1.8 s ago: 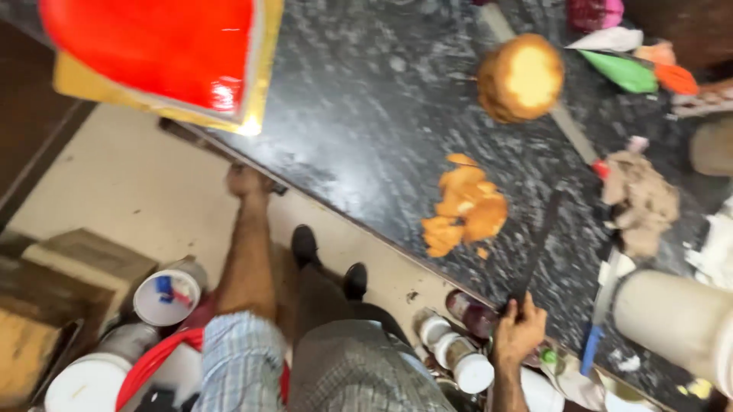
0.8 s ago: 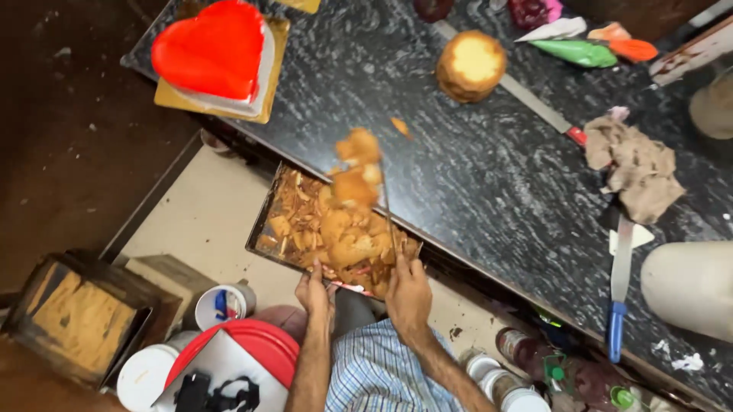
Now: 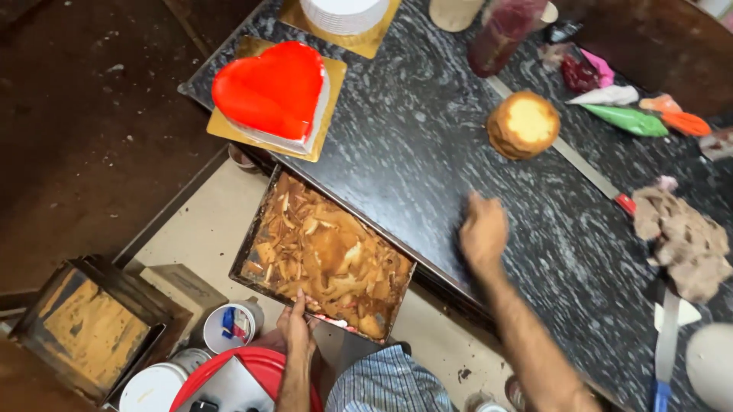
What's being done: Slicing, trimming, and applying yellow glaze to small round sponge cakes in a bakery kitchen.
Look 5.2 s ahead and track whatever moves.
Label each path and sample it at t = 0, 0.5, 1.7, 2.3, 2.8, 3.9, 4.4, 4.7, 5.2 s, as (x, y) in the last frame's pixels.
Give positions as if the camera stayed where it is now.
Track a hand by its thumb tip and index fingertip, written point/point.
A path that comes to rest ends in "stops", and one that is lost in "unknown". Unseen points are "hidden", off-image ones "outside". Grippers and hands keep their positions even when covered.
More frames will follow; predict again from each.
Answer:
long serrated knife with wooden handle: hidden hidden hidden (546, 324) (582, 340) (566, 342) (558, 342) (556, 354) (585, 367)
metal tray of cake scraps: (323, 255) (317, 249) (309, 212) hidden hidden hidden hidden hidden hidden
beige wiping cloth: (683, 240) (683, 240) (683, 240) (683, 240) (664, 227) (487, 98) (523, 125) stops
round sponge cake: (523, 125) (523, 125) (523, 125) (523, 125) (523, 125) (523, 125) (534, 133) (525, 185) (551, 296)
left hand: (300, 293)/(306, 299) (291, 290)/(297, 294) (305, 206)/(304, 198) (562, 276)/(556, 248) (674, 222)/(664, 208) (511, 81)/(487, 70) (567, 136)/(560, 91) (545, 149)/(525, 123) (552, 250)/(536, 222)
right hand: (473, 208)/(469, 199) (428, 265)/(407, 243) unknown

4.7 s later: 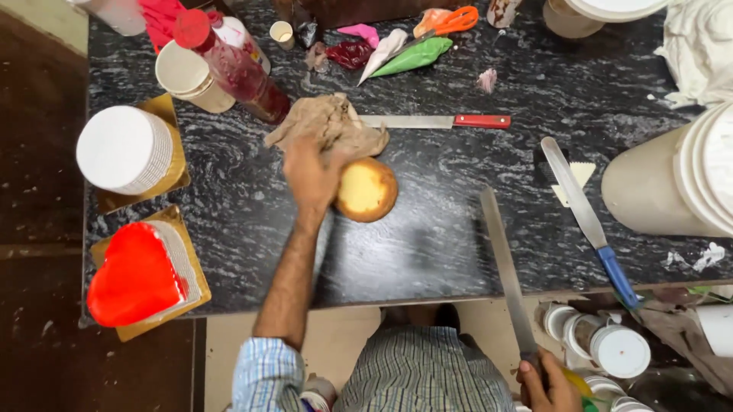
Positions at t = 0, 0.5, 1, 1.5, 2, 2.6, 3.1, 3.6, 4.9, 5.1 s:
long serrated knife with wooden handle: (510, 286) (535, 282) (503, 254) (511, 256) (507, 262) (490, 282) (482, 300) (474, 300) (431, 222) (437, 281)
round sponge cake: (365, 190) (461, 252) (463, 246) (465, 238) stops
left hand: (349, 156)/(324, 143) (428, 221)/(404, 204) (439, 238)/(425, 229) (459, 226)/(441, 210) (458, 222)/(438, 206) (460, 224)/(442, 209) (458, 225)/(442, 211) (451, 225)/(440, 211) (511, 255)/(485, 219) (510, 255)/(484, 220)
right hand: (522, 365)/(524, 350) (546, 358)/(550, 336) (501, 327)/(514, 307) (515, 287)/(507, 299) (510, 287)/(503, 298) (499, 315)/(492, 327) (493, 332)/(487, 343) (485, 330)/(477, 336) (468, 326)/(465, 328) (477, 350)/(466, 338)

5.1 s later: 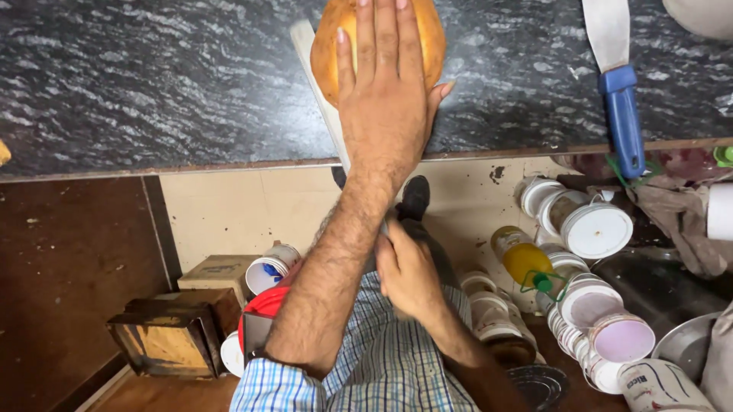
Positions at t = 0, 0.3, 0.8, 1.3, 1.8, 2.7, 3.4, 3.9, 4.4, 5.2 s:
long serrated knife with wooden handle: (337, 132) (359, 216) (477, 131) (446, 110) (425, 147) (396, 155) (368, 157) (366, 192) (526, 177) outside
round sponge cake: (378, 51) (374, 52) (392, 46) (390, 73) (384, 72) (367, 73) (373, 68) (381, 77) (382, 85) (393, 87)
round sponge cake layer: hidden (254, 26) (217, 45) (217, 45) (217, 45) (217, 45) (217, 45) (217, 45) (248, 25) outside
left hand: (449, 85)/(399, 1) (237, 19)/outside (426, 22)/outside (431, 38)/(396, 1) (426, 36)/outside (331, 55)/(290, 23) (337, 59)/(288, 23) (354, 64)/(305, 8) (238, 29)/(194, 34) (391, 114)/(306, 41)
right hand: (381, 233)/(374, 216) (408, 281)/(407, 284) (469, 223)/(450, 224) (441, 174)/(427, 184) (423, 215)/(413, 223) (400, 189)/(389, 195) (377, 199)/(371, 206) (380, 230)/(379, 232) (530, 273)/(530, 272) (475, 77)/(493, 56)

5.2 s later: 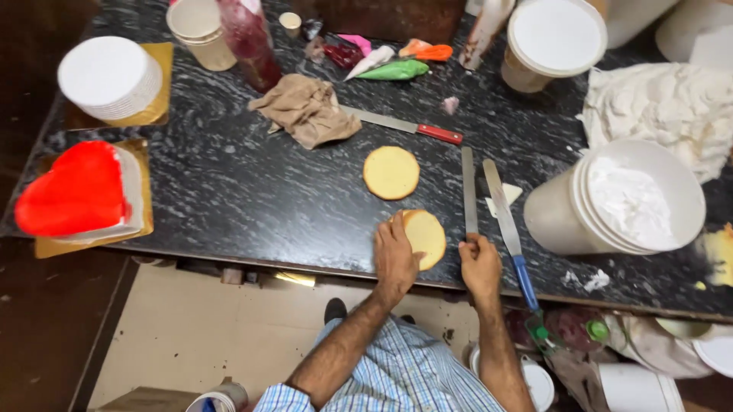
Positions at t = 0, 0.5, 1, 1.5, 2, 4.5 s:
round sponge cake: (419, 239) (398, 232) (392, 225) stops
round sponge cake layer: hidden (303, 229) (301, 214) (319, 206) stops
white bucket of whipped cream: (619, 200) (619, 200) (619, 200) (619, 200) (613, 198) (513, 132)
left hand: (424, 250)/(394, 209) (304, 231)/(281, 220) (299, 211)/(262, 189) (467, 251)/(460, 233) (596, 197)/(577, 178) (540, 177)/(513, 166)
right hand: (463, 242)/(470, 235) (419, 243)/(427, 233) (430, 246)/(438, 234) (527, 298)/(542, 287) (597, 315)/(596, 303) unknown

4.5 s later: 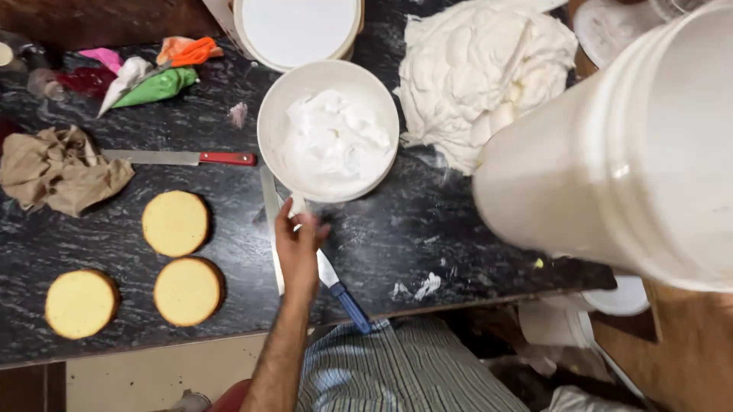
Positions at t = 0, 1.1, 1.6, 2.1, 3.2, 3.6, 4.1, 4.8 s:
small tub with lilac interior: outside outside outside outside (371, 281) stops
small pink plastic cup: hidden outside outside outside (360, 284) (531, 241) (550, 235) (566, 228)
left hand: (308, 218)/(292, 201) (359, 340)/(354, 313) unknown

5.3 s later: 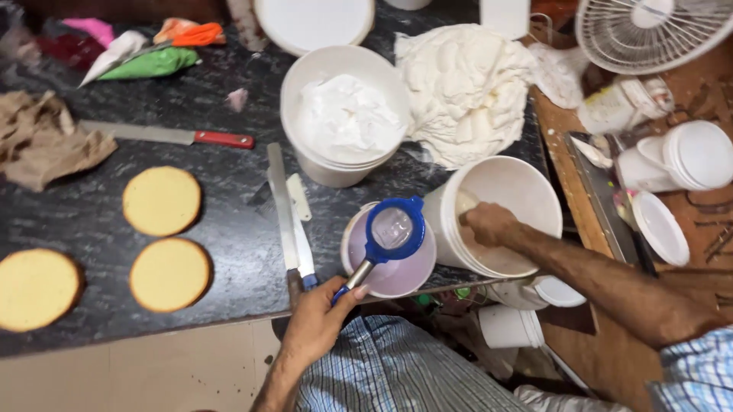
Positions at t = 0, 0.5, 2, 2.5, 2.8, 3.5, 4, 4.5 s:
small pink plastic cup: (508, 206) (473, 210) (469, 217) (479, 216) (484, 215) (494, 214) (477, 220) (442, 256)
blue strainer with metal handle: (389, 235) (391, 243) (399, 248) (383, 253) (390, 253) (400, 249) (397, 253) (395, 255)
left hand: (362, 288)/(357, 293) (360, 294)/(357, 301) (365, 296)/(364, 310) (355, 307)/(356, 318) (359, 309)/(361, 315) (364, 299)/(367, 311) (364, 303)/(364, 318) (364, 306)/(363, 322)
right hand: (479, 226)/(464, 219) (479, 215)/(465, 196) (485, 240)/(480, 224) (477, 217)/(464, 210) (454, 232)/(451, 227) (517, 211)/(506, 199) (500, 231)/(500, 210) (457, 283)/(456, 276)

